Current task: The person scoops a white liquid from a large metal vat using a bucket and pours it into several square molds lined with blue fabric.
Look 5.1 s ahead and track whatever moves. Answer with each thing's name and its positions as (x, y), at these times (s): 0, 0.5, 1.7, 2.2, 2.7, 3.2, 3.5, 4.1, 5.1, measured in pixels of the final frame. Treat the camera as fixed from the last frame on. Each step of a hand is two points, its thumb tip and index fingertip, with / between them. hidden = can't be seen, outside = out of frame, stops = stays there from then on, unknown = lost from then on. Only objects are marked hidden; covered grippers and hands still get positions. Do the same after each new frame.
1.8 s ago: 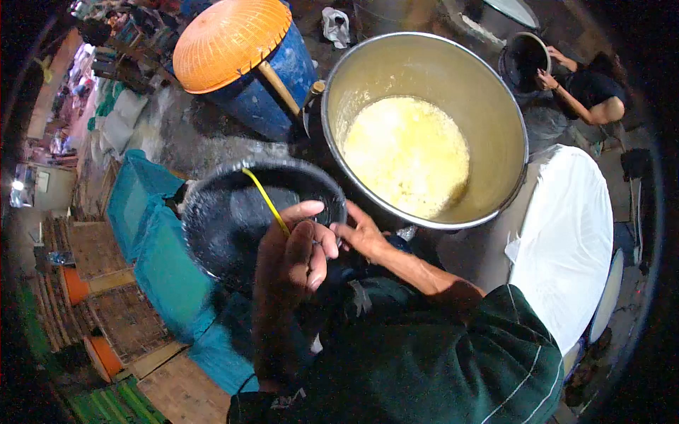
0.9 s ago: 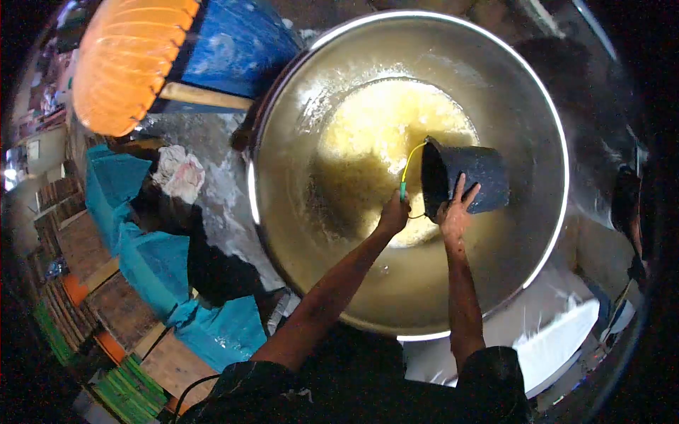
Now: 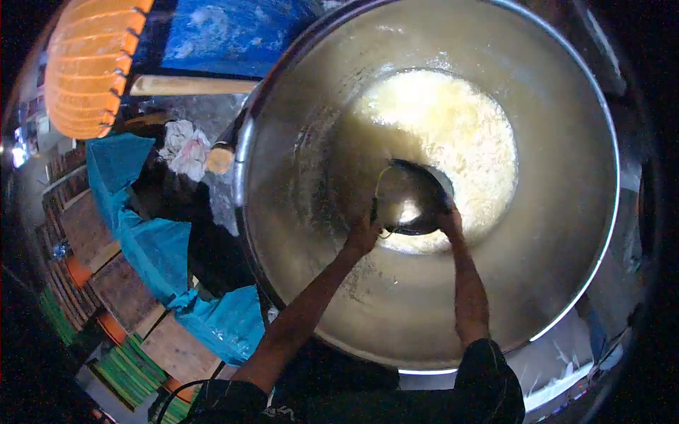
black plastic bucket with yellow handle: (414, 197) (459, 239) (519, 228) (456, 218) (422, 219) (453, 240) (480, 276) (538, 347) (464, 192)
left hand: (378, 216)/(372, 204) (387, 279)/(386, 276) (414, 265)/(412, 256) (401, 229)/(397, 223) (387, 223)/(385, 216) (460, 240)/(474, 223) (453, 223)/(465, 200) (410, 272)/(423, 249) (414, 200)/(411, 193)
right hand: (436, 204)/(443, 188) (492, 265)/(484, 236) (486, 272)/(480, 233) (423, 235)/(425, 207) (421, 227)/(434, 213) (464, 275)/(469, 268) (500, 317)/(524, 296) (483, 352)/(520, 319) (430, 200)/(435, 175)

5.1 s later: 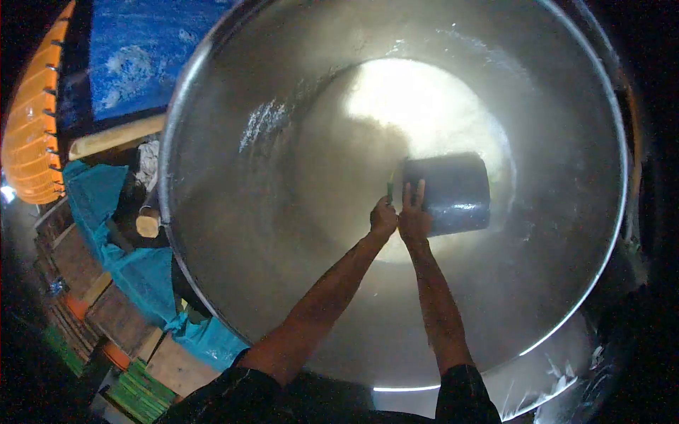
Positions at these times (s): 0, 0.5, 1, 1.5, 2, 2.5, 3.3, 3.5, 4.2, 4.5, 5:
black plastic bucket with yellow handle: (446, 194) (424, 206) (440, 259) (512, 327) hidden (521, 235) (426, 211) (417, 218) (446, 292) (485, 383) outside
left hand: (392, 206)/(388, 199) (379, 227)/(374, 218) (385, 307)/(382, 295) (406, 372)/(411, 359) outside/(454, 407) (400, 293)/(398, 277) (364, 229)/(363, 209) (363, 242)/(360, 221) (428, 307)/(438, 287) (423, 390)/(446, 374) (424, 409)/(451, 389)
right hand: (408, 207)/(412, 181) (425, 219)/(431, 197) (487, 265)/(492, 245) (553, 353)/(549, 325) unknown

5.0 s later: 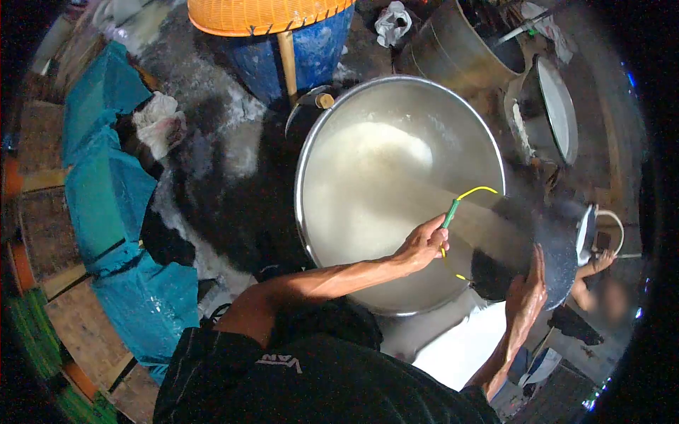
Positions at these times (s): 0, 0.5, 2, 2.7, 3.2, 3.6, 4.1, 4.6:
black plastic bucket with yellow handle: (522, 252) (466, 226) (391, 210) (504, 252) (554, 273) (501, 222) (432, 198) (381, 201)
left hand: (446, 231)/(453, 217) (387, 224)/(386, 215) (378, 214)/(375, 211) (425, 266)/(426, 252) (472, 288)/(473, 275) (413, 256)/(411, 240) (373, 207)/(368, 204) (331, 219)/(329, 208)
right hand: (528, 277)/(539, 242) (435, 239)/(440, 213) (412, 225)/(414, 219) (533, 256)/(541, 237) (564, 290)/(573, 260) (495, 245)/(495, 217) (405, 214)/(409, 194) (362, 208)/(364, 190)

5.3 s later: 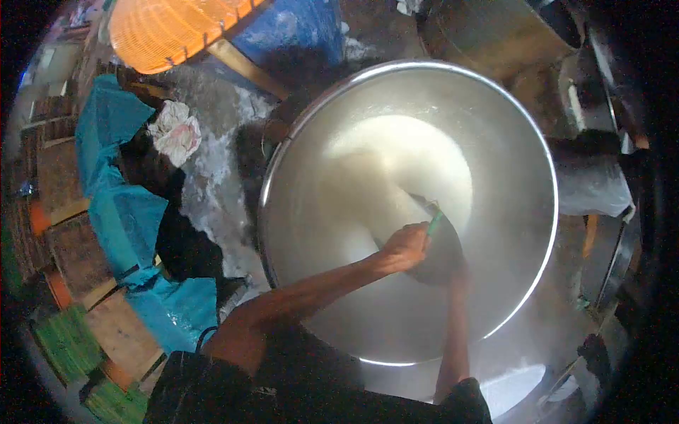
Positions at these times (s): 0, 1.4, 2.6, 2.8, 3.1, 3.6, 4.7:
black plastic bucket with yellow handle: (426, 240) (534, 345) (396, 203) (384, 205) (379, 219) (370, 236) (171, 322)
left hand: (427, 235)/(425, 231) (400, 307)/(415, 285) (345, 209)/(344, 203) (341, 208)/(339, 200) (367, 229)/(364, 224) (389, 301)/(387, 270) outside/(89, 420)
right hand: (451, 266)/(459, 257) (531, 373)/(562, 344) (362, 204)/(371, 189) (371, 214)/(382, 202) (401, 234)/(410, 227) (429, 260)/(427, 250) (303, 370)/(302, 350)

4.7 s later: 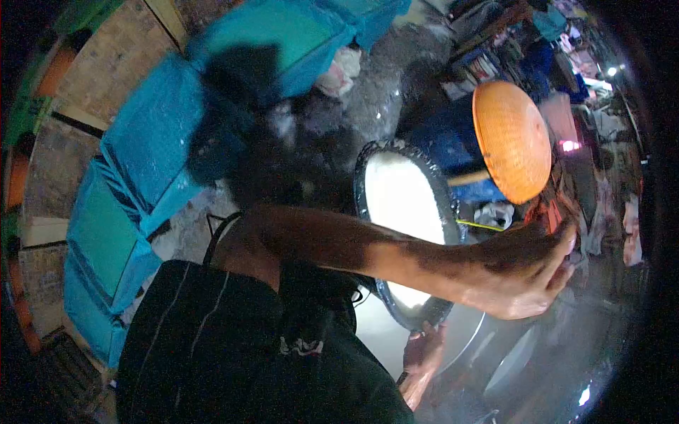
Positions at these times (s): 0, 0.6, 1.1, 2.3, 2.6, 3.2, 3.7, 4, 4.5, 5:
black plastic bucket with yellow handle: (407, 228) (397, 76) (412, 24) outside outside outside outside outside outside outside
left hand: (534, 285)/(556, 253) (482, 40)/(477, 35) outside outside outside outside outside outside outside outside
right hand: (438, 321)/(436, 312) (430, 165)/(436, 153) (448, 88)/(453, 83) (445, 28)/(444, 20) outside outside outside outside outside outside

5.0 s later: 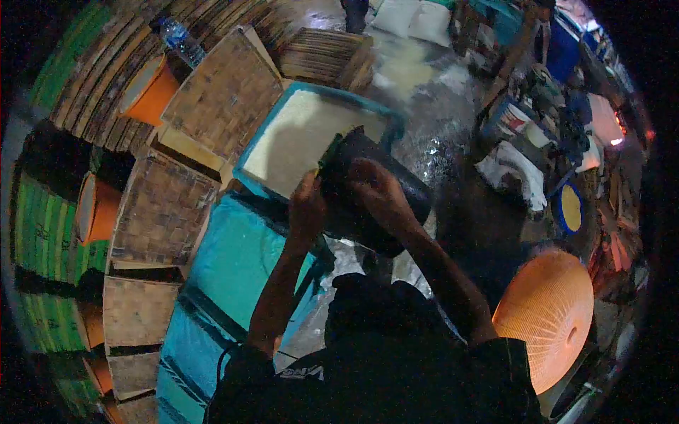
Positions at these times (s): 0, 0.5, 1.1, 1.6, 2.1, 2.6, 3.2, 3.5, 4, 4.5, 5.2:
black plastic bucket with yellow handle: (373, 193) (340, 172) (307, 163) (371, 329) outside outside (412, 423) (399, 407) (405, 418) outside outside
left hand: (321, 180)/(320, 174) (272, 143)/(276, 146) (212, 176)/(211, 164) (344, 307)/(344, 272) outside outside (389, 410)/(387, 408) (373, 389)/(372, 386) outside/(412, 421) outside unknown
right hand: (359, 184)/(357, 166) (436, 310)/(438, 297) (424, 406)/(429, 397) (355, 418)/(367, 400) outside outside outside/(413, 421) (382, 408)/(400, 404) outside/(398, 423) outside outside

